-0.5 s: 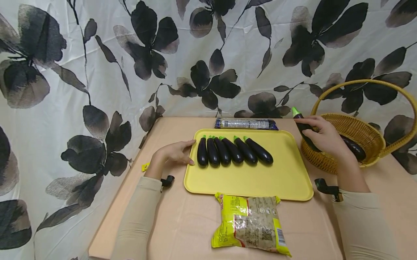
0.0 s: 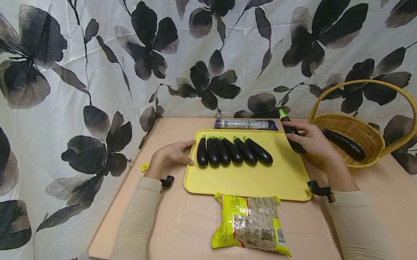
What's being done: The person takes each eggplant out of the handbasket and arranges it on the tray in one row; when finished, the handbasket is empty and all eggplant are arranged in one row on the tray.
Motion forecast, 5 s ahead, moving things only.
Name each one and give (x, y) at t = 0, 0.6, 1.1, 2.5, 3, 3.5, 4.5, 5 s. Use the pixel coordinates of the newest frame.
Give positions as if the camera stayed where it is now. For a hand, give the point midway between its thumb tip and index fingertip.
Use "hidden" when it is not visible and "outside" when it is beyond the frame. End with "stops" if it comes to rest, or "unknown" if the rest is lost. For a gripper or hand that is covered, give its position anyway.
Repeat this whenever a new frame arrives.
dark eggplant with green stem: (292, 134) (282, 141) (277, 145) (271, 150) stops
right hand: (284, 129) (274, 135) (269, 139) (264, 144) (263, 145) (266, 139) (312, 120) (329, 128)

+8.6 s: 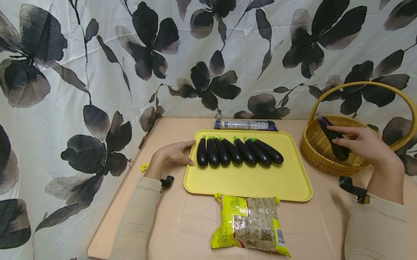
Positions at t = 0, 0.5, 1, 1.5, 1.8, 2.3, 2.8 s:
dark eggplant with purple stem: (334, 138) (311, 134) (290, 138) (284, 142) (283, 144) (281, 146) (280, 148)
right hand: (330, 134) (310, 133) (287, 135) (280, 139) (278, 140) (276, 141) (276, 143)

